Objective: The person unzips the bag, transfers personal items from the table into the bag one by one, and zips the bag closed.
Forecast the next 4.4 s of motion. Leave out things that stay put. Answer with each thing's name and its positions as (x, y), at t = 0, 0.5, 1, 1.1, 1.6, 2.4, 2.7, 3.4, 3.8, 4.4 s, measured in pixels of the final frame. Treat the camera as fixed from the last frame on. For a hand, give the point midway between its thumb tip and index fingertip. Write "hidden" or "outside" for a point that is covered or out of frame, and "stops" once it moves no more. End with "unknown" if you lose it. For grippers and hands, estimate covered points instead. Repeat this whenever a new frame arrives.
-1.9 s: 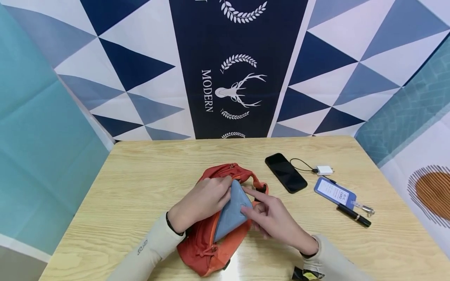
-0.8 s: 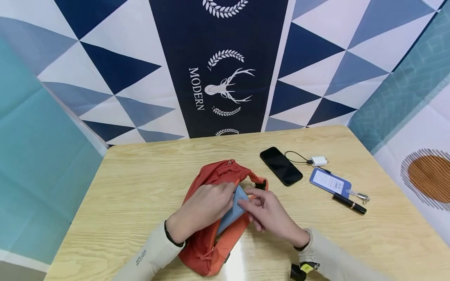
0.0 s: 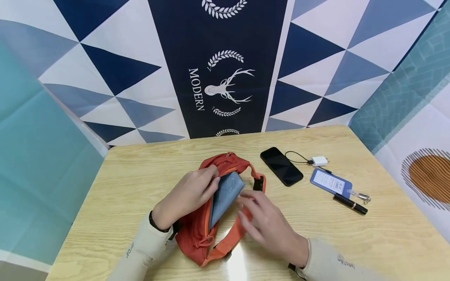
red-orange waist bag: (207, 212) (216, 211) (222, 217) (221, 221) (228, 222) (235, 230) (232, 233) (227, 237) (226, 237) (215, 239)
light blue pouch: (225, 198) (233, 194) (237, 202) (238, 206) (246, 208) (246, 213) (241, 215) (240, 222) (236, 222) (223, 225)
left hand: (224, 181) (236, 190) (238, 189) (240, 190) (248, 200) (253, 199) (253, 199) (255, 205) (246, 201) (235, 196)
right hand: (245, 203) (244, 203) (259, 189) (260, 189) (263, 197) (259, 200) (257, 205) (260, 205) (259, 206) (251, 212)

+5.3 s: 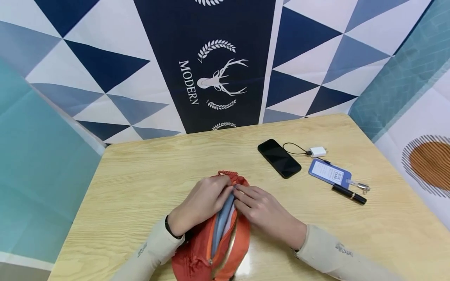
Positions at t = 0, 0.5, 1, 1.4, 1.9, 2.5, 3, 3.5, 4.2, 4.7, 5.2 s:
red-orange waist bag: (213, 232) (215, 231) (208, 228) (205, 232) (188, 200) (189, 194) stops
light blue pouch: (222, 219) hidden hidden hidden hidden (168, 188) stops
blue ID badge holder: (330, 173) (330, 173) (330, 173) (330, 173) (330, 173) (324, 173) (325, 175) (324, 176) (284, 155) (235, 178) (231, 163)
left hand: (238, 191) (246, 215) (234, 243) (218, 263) (197, 212) (184, 186) (184, 181) (184, 185) (187, 184) (189, 183) (192, 184)
right hand: (245, 203) (259, 196) (251, 234) (245, 257) (277, 198) (328, 178) (330, 177) (331, 175) (292, 159) (249, 178) (244, 169)

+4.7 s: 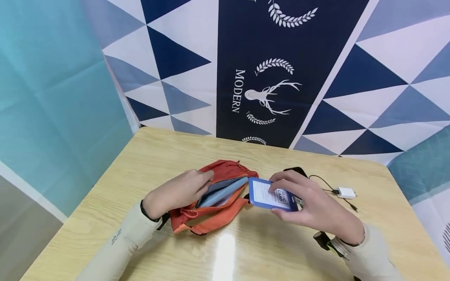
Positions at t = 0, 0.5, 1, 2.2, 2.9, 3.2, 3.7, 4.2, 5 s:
blue ID badge holder: (272, 195) (275, 180) (241, 188) (225, 200) (221, 208) (219, 211) (220, 206) (219, 204) (217, 203)
right hand: (284, 199) (281, 189) (247, 195) (232, 207) (235, 211) (231, 211) (239, 210) (238, 207) (234, 210)

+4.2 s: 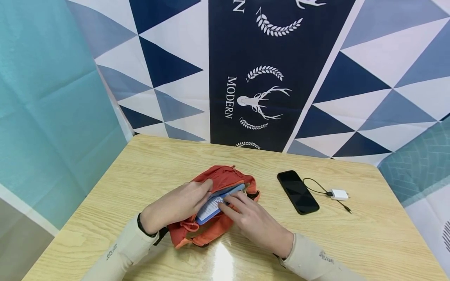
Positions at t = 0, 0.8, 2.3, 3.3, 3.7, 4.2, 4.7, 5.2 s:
red-orange waist bag: (212, 203) (210, 201) (210, 198) (207, 195) (212, 199) (212, 207) stops
black pen with gold band: hidden hidden (272, 230) (267, 210) (257, 193) (237, 189) (225, 191) hidden
left hand: (218, 195) (216, 194) (215, 189) (211, 180) (215, 184) (220, 193) stops
right hand: (233, 211) (229, 214) (264, 211) (274, 209) (270, 196) (250, 187) (243, 189) (240, 196)

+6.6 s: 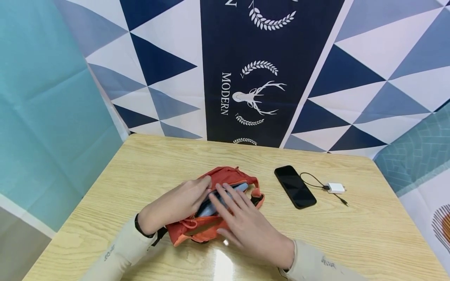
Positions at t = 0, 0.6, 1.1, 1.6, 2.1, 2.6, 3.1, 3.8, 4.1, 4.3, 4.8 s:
red-orange waist bag: (212, 205) (214, 213) (214, 211) (213, 211) (214, 208) (215, 207) (217, 207) (217, 208) (226, 203) (232, 197) (233, 192)
left hand: (219, 193) (228, 219) (207, 241) (206, 245) (216, 240) (210, 244) (209, 244) (210, 244) (219, 231) (223, 222) (220, 216)
right hand: (222, 213) (237, 216) (226, 244) (218, 250) (223, 240) (227, 238) (233, 231) (246, 212) (255, 200) (266, 192) (269, 186)

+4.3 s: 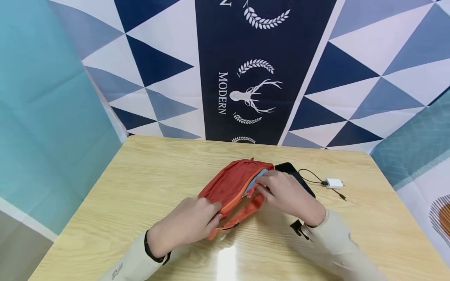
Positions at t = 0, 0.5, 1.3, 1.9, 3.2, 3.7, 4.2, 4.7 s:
red-orange waist bag: (231, 195) (232, 190) (225, 189) (224, 188) (230, 200) (228, 198) (225, 195) (226, 199)
left hand: (223, 220) (220, 214) (211, 211) (208, 210) (242, 203) (240, 197) (235, 193) (236, 197)
right hand: (265, 189) (267, 183) (264, 178) (266, 176) (274, 176) (274, 173) (280, 177) (285, 170)

